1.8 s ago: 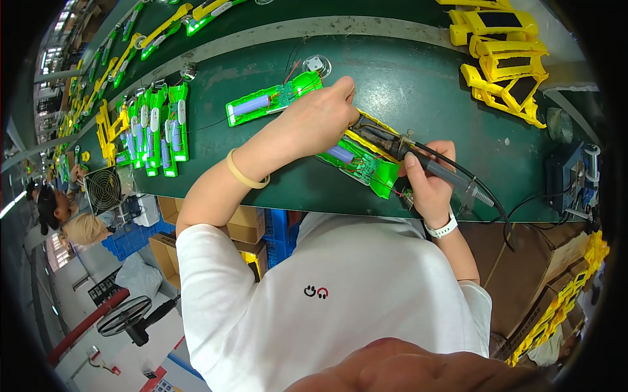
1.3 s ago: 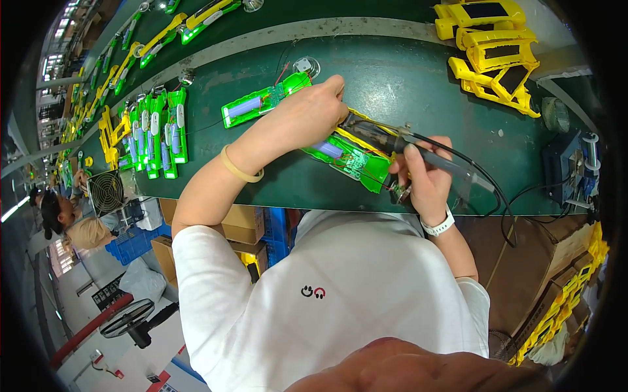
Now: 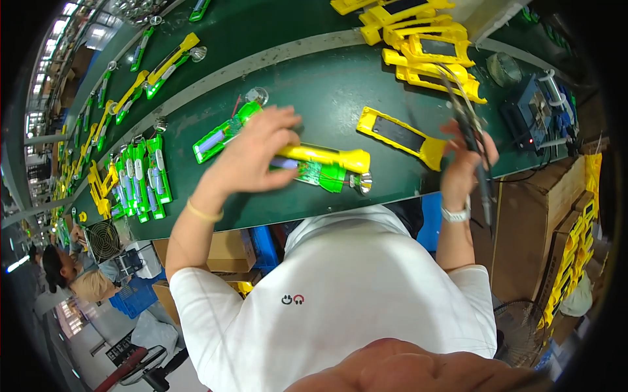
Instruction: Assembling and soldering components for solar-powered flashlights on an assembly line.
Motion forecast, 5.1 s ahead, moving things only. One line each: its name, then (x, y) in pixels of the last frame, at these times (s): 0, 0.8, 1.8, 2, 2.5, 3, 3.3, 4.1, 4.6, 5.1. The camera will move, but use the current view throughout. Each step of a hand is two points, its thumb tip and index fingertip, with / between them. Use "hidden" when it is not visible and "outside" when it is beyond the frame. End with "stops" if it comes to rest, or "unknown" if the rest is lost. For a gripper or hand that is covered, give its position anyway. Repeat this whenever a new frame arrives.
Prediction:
soldering iron with solder feed tube: (473, 142) (424, 127) (406, 94) (393, 103) (430, 138) (420, 162) (415, 166) (423, 166) (423, 168) (417, 170)
yellow solar panel shell: (319, 155) (251, 15) (242, 33) stops
green flashlight body with battery: (309, 173) (270, 32) (240, 47) stops
green flashlight body with battery: (226, 132) (226, 132) (309, 157) (329, 157) (328, 154) (334, 153) stops
yellow solar panel shell: (400, 136) (352, 109) (339, 89) (308, 120) stops
left hand: (293, 165)/(295, 144) (263, 51)/(251, 36) (298, 172)/(296, 148) (317, 174)/(317, 151) (290, 156)/(283, 132) (329, 161)/(330, 155) (331, 162)/(332, 155) (333, 162)/(333, 155) (332, 165)/(337, 155) (333, 166)/(337, 161)
right hand: (470, 157)/(476, 134) (427, 130)/(422, 114) (404, 97)/(397, 86) (387, 109)/(384, 90) (438, 143)/(433, 125) (408, 160)/(418, 153) (398, 166)/(411, 157) (416, 165)/(421, 157) (416, 165)/(421, 157) (405, 168)/(414, 161)

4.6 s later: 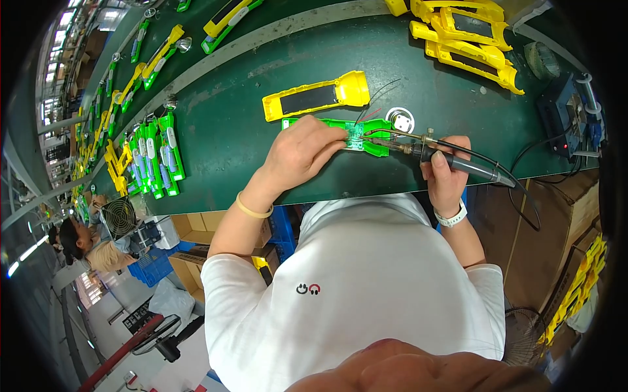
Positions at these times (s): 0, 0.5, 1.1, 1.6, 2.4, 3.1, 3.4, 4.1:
soldering iron with solder feed tube: (442, 158) (435, 159) (461, 160) (493, 141) (476, 120) (424, 114) (425, 115) (435, 110)
green flashlight body with battery: (343, 135) (345, 135) (345, 134) (338, 134) (321, 135) (318, 139) stops
yellow solar panel shell: (315, 97) (315, 97) (315, 97) (315, 97) (315, 97) (330, 100) (331, 100) (350, 117)
left hand: (339, 147)/(343, 138) (340, 149)/(344, 144) (346, 145)/(344, 134) (374, 120)/(366, 101) (363, 124)/(358, 119) (335, 108)/(335, 106) (338, 107)/(335, 104) (359, 129)/(358, 125)
right hand: (434, 155)/(441, 145) (421, 156)/(433, 149) (460, 156)/(462, 147) (500, 140)/(497, 130) (488, 116)/(482, 107) (410, 113)/(422, 105) (410, 116)/(422, 108) (428, 108)/(432, 97)

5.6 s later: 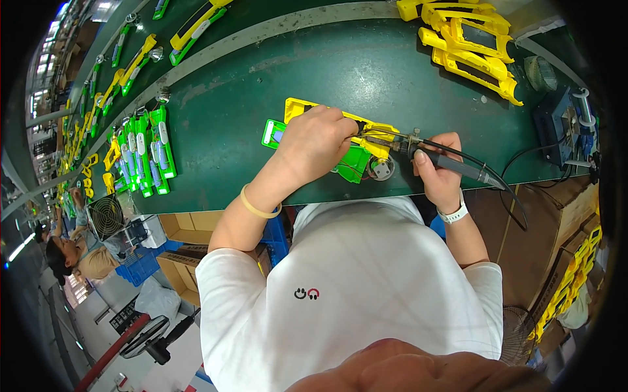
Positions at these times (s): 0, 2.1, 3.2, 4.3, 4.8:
soldering iron with solder feed tube: (432, 157) (401, 135) (531, 131) (549, 231) (447, 110)
green flashlight body with battery: (316, 149) (316, 149) (316, 149) (280, 69) (237, 3)
yellow solar panel shell: (345, 125) (330, 113) (360, 120) (270, 48) outside
yellow solar panel shell: hidden hidden hidden (526, 140) (360, 65)
left hand: (345, 138)/(348, 134) (307, 116)/(309, 113) (302, 119)/(305, 117) (269, 87)/(256, 66) outside
right hand: (417, 155)/(430, 148) (386, 131)/(402, 123) (540, 139)/(532, 117) (545, 245)/(556, 205) (453, 126)/(450, 105)

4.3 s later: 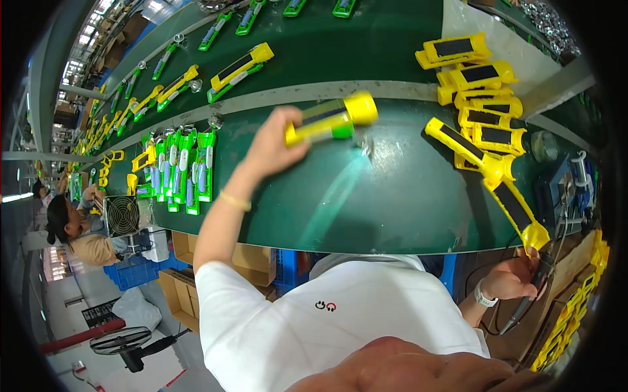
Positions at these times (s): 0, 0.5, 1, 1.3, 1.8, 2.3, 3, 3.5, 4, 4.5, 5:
soldering iron with solder feed tube: (535, 284) (455, 185) (454, 185) (458, 180) (470, 179) (496, 209) (481, 213) (458, 213) (454, 209) (462, 210) (464, 210)
green flashlight body with battery: (326, 132) (297, 60) stops
yellow solar panel shell: (329, 119) (334, 55) stops
yellow solar panel shell: (516, 211) (394, 145) (397, 153) (407, 154) (416, 167) (395, 160) stops
green flashlight body with battery: (344, 7) (344, 7) (349, 2) (329, 24) (353, 208) (400, 195) (400, 195) (385, 188) stops
green flashlight body with battery: (295, 6) (295, 6) outside (304, 7) (272, 141) stops
left hand: (309, 144)/(302, 122) (308, 15)/(298, 6) (350, 12)/(326, 3) (314, 46)/(303, 31) (319, 208)/(326, 184) (347, 202)/(357, 166) (371, 203)/(380, 189) (381, 197)/(384, 190) (381, 194)/(382, 190) (386, 195)/(383, 190) (377, 198)/(383, 192)
right hand: (530, 296)/(543, 261) (458, 199)/(458, 180) (452, 185)/(450, 173) (457, 180)/(456, 168) (467, 179)/(464, 166) (504, 212)/(502, 202) (487, 212)/(487, 203) (450, 210)/(459, 205) (441, 209)/(452, 201) (452, 209)/(462, 201) (458, 208)/(465, 203)

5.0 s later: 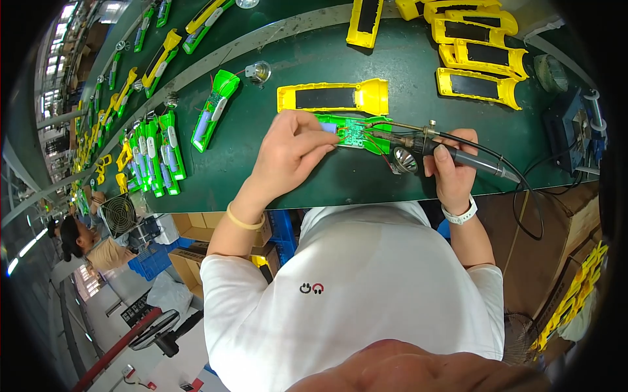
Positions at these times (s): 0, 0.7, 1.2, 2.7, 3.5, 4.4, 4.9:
soldering iron with solder feed tube: (446, 151) (437, 155) (467, 131) (456, 111) (442, 115) (428, 87) (450, 119)
yellow solar panel shell: (332, 97) (332, 97) (332, 97) (338, 100) (340, 101) (339, 100) (363, 121)
green flashlight body with battery: (341, 131) (343, 130) (344, 130) (328, 146) stops
left hand: (328, 147)/(332, 139) (334, 148)/(343, 140) (333, 148)/(344, 140) (349, 113)/(348, 107) (350, 111)/(348, 107) (349, 108)/(347, 105) (366, 134)/(358, 127)
right hand: (437, 149)/(448, 141) (424, 153)/(440, 144) (480, 133)/(471, 118) (447, 106)/(457, 99) (423, 116)/(435, 105) (417, 84)/(423, 74) (441, 115)/(446, 105)

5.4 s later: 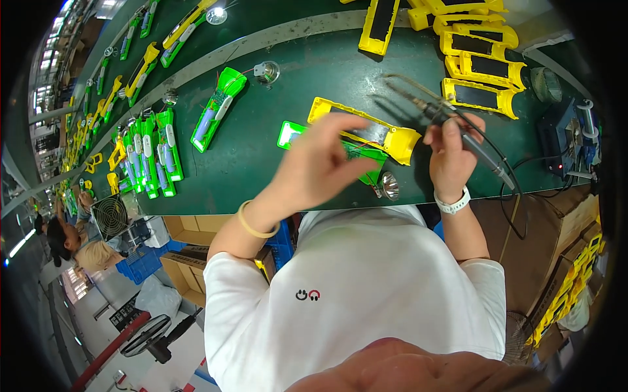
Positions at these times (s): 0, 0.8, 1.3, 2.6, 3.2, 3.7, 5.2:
soldering iron with solder feed tube: (456, 132) (455, 123) (419, 140) hidden (435, 14) (417, 17) (480, 146)
yellow solar panel shell: (364, 128) (364, 128) (358, 126) (360, 132) (362, 132) (349, 151) (209, 13)
green flashlight body with battery: (334, 150) (334, 150) (334, 150) (334, 150) (334, 150) (337, 167) (210, 28)
yellow solar panel shell: (380, 22) (380, 22) (380, 22) (380, 22) (373, 48) (367, 45) (331, 105)
left hand: (364, 159)/(360, 132) (387, 164)/(394, 147) (316, 125)/(319, 121) (317, 122)/(315, 125) (323, 109)/(327, 99) (302, 157)/(305, 138) (271, 152)/(272, 127)
right hand: (447, 124)/(459, 117) (456, 120)/(464, 113) (406, 134)/(419, 130) outside (431, 8)/outside (404, 12)/(399, 0) (495, 160)/(486, 132)

